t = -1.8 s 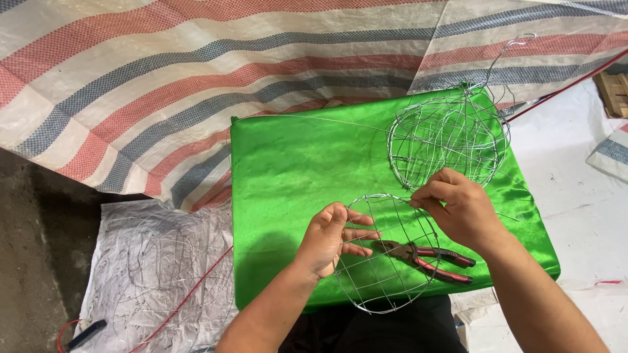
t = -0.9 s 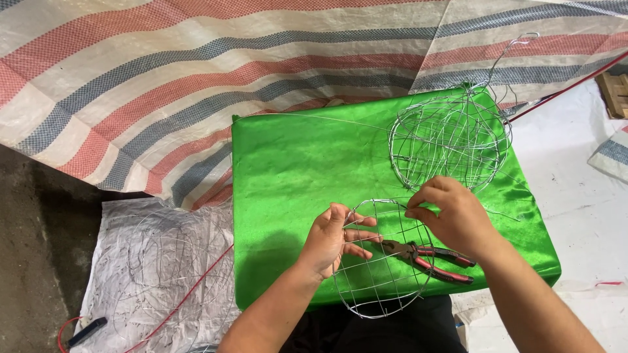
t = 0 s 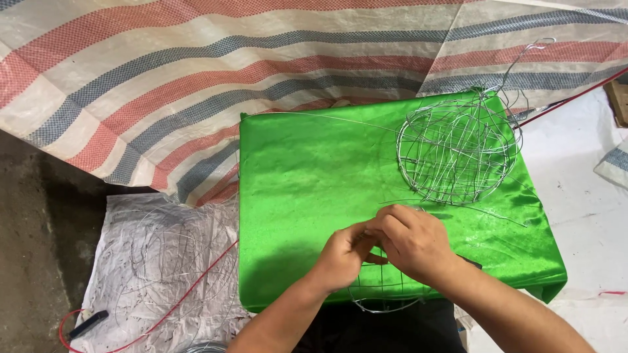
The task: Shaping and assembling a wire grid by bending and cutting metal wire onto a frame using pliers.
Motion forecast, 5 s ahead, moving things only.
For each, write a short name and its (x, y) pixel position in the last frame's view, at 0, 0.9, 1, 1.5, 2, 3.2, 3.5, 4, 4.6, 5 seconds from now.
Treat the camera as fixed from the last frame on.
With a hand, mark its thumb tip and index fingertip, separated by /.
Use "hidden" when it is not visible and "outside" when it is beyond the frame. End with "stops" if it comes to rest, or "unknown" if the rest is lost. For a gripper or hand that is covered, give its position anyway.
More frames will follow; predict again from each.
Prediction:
round flat wire grid: (391, 267) (391, 259) (389, 261) (386, 263) (392, 266) (389, 261) (391, 257) (395, 254) (391, 257) (390, 257)
left hand: (377, 235)/(390, 233) (369, 241)/(374, 216) (368, 240)/(374, 216) (353, 230)/(364, 219) (356, 224)/(363, 218) (353, 229)/(356, 219) (358, 229)/(360, 221) (363, 232)/(364, 223) (354, 226)/(356, 216) (351, 225)/(356, 214)
right hand: (387, 222)/(374, 225) (426, 207)/(427, 209) (426, 211)/(428, 214) (422, 224)/(427, 226) (428, 223)/(426, 228) (426, 221)/(424, 219) (433, 219)/(434, 210) (436, 214)/(433, 213) (433, 217)/(425, 215) (432, 215)/(424, 213)

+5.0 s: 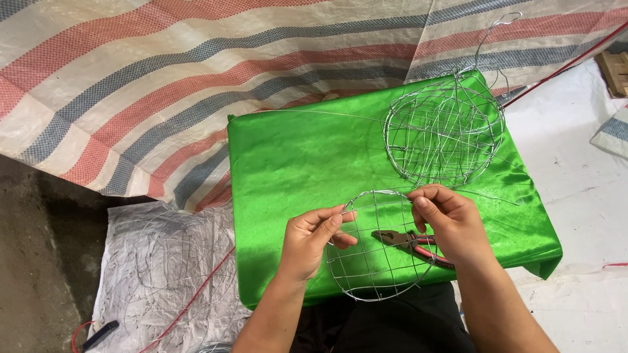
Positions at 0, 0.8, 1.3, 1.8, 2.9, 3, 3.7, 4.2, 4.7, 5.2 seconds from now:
round flat wire grid: (381, 245) (385, 239) (381, 244) (378, 242) (382, 251) (383, 247) (374, 252) (374, 253) (382, 265) (381, 265)
left hand: (339, 216)/(345, 205) (382, 215)/(382, 200) (383, 216)/(383, 209) (381, 219)/(382, 211) (387, 215)/(388, 210) (386, 217)/(389, 211) (384, 227)/(377, 226) (383, 225)/(374, 228) (377, 223)/(366, 226) (376, 225)/(366, 226)
right hand: (421, 201)/(412, 199) (408, 205)/(401, 203) (407, 203)/(401, 206) (405, 203)/(399, 209) (415, 208)/(405, 189) (414, 210)/(406, 189) (402, 225)/(398, 200) (402, 223)/(397, 205) (402, 220)/(399, 193) (399, 220)/(397, 195)

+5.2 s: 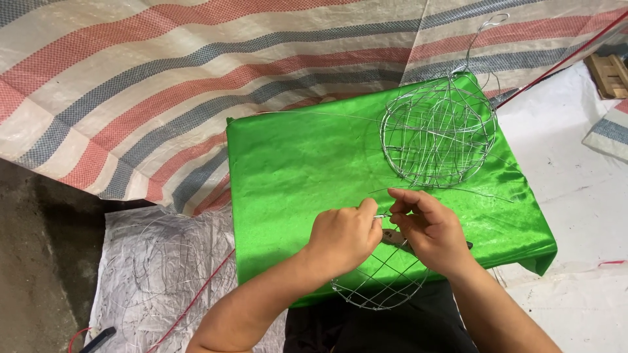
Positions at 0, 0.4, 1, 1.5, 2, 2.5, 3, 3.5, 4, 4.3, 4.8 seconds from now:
round flat wire grid: (380, 261) (383, 257) (382, 243) (390, 241) (393, 243) (392, 235) (391, 235) (392, 230) (392, 229) (391, 231) (380, 220)
left hand: (374, 222)/(364, 224) (376, 219)/(365, 223) (380, 222)/(376, 224) (350, 211)/(359, 217) (345, 223)/(353, 214) (339, 221)/(349, 214) (339, 222)/(349, 212) (337, 212)/(347, 204) (337, 210)/(348, 205) (341, 208)/(346, 188) (363, 206)/(367, 203)
right hand: (397, 217)/(394, 193) (395, 215)/(390, 191) (400, 221)/(403, 207) (418, 200)/(424, 178) (421, 196)/(428, 172) (424, 204)/(437, 166) (430, 201)/(446, 169) (433, 197)/(450, 167) (435, 196)/(451, 168) (429, 200)/(443, 167) (435, 200)/(442, 168)

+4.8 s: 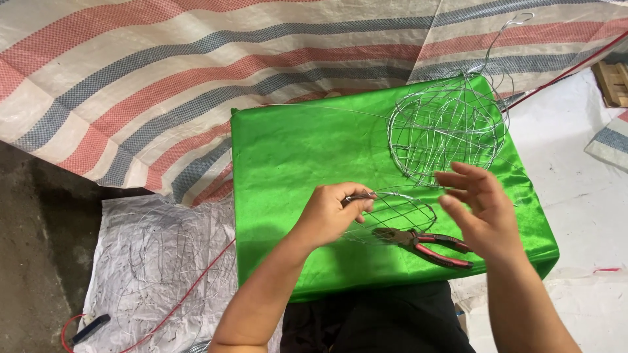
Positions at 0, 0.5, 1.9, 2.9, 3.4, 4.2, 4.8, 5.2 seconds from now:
round flat wire grid: (387, 218) (388, 193) (361, 163) (358, 161) (368, 159) (383, 176) (379, 180) (377, 181)
red and black pliers: (417, 241) (414, 244) (435, 261) (431, 261) (446, 282) (454, 278) (451, 284) (449, 283)
left hand: (370, 204)/(374, 200) (369, 203)/(362, 199) (373, 229)/(374, 228) (386, 220)/(385, 218) (382, 241)/(384, 226) (377, 222)/(384, 224) stops
right hand: (443, 201)/(452, 169) (415, 264)/(418, 237) (431, 282)/(439, 286) (421, 275)/(415, 275) (428, 290)/(442, 312) (453, 297)/(443, 301) (451, 302)/(435, 305) (446, 300)/(441, 309)

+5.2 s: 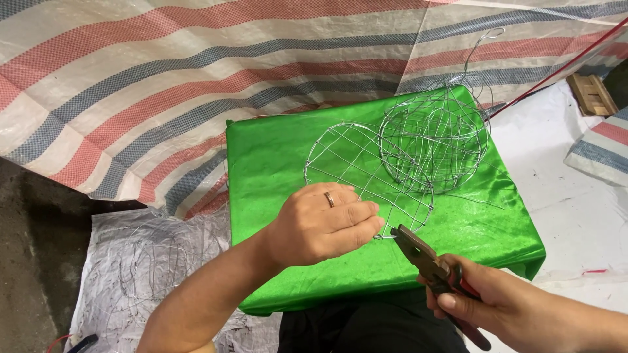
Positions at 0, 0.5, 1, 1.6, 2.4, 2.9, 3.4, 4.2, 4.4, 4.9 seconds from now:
round flat wire grid: (369, 181) (370, 174) (371, 177) (372, 191) (390, 225) (384, 226) (384, 228) (338, 175) (334, 171) (336, 181)
red and black pliers: (440, 277) (443, 278) (449, 278) (450, 280) (485, 201) (474, 202) (464, 201) (434, 249) stops
left hand: (373, 219)/(379, 221) (380, 224)/(382, 226) (378, 219)/(381, 225) (373, 228)/(384, 225) (360, 210)/(352, 206) (361, 216)/(363, 203) (366, 216)/(367, 205) (365, 230)/(367, 222) (362, 226)/(364, 224) (355, 221)/(360, 224)
right hand: (438, 296)/(434, 306) (442, 302)/(425, 292) (452, 302)/(437, 300) (452, 300)/(442, 308) (446, 213)/(454, 202) (439, 217)/(446, 203) (440, 220)/(444, 205) (435, 268)/(432, 266) (436, 267)/(437, 261) (425, 265)/(423, 252)

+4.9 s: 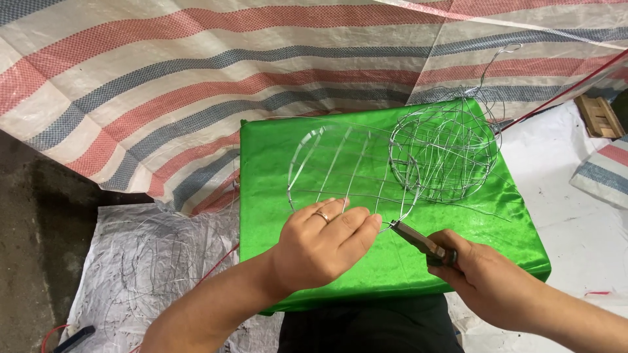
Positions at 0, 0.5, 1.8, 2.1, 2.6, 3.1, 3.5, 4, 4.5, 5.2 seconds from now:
round flat wire grid: (353, 178) (372, 187) (382, 176) (373, 182) (386, 189) (390, 200) (389, 206) (384, 197) (378, 193) (390, 221)
red and black pliers: (438, 253) (423, 238) (424, 246) (419, 229) (413, 227) (417, 231) (419, 232) (425, 236) (439, 251) (443, 268)
left hand: (369, 217)/(375, 220) (358, 218)/(378, 215) (358, 200)/(371, 190) (359, 205)/(378, 198) (366, 210)/(376, 199) (363, 213)/(381, 201) (378, 209)/(381, 201) (365, 205)/(382, 197) (355, 201)/(385, 204) (366, 208)/(389, 211)
right hand: (432, 269)/(430, 256) (411, 245)/(414, 224) (420, 263)/(403, 250) (414, 247)/(403, 224) (405, 244)/(396, 225) (412, 251)/(395, 233) (414, 251)/(405, 238) (419, 251)/(407, 240) (436, 266)/(418, 256) (443, 280)/(417, 275)

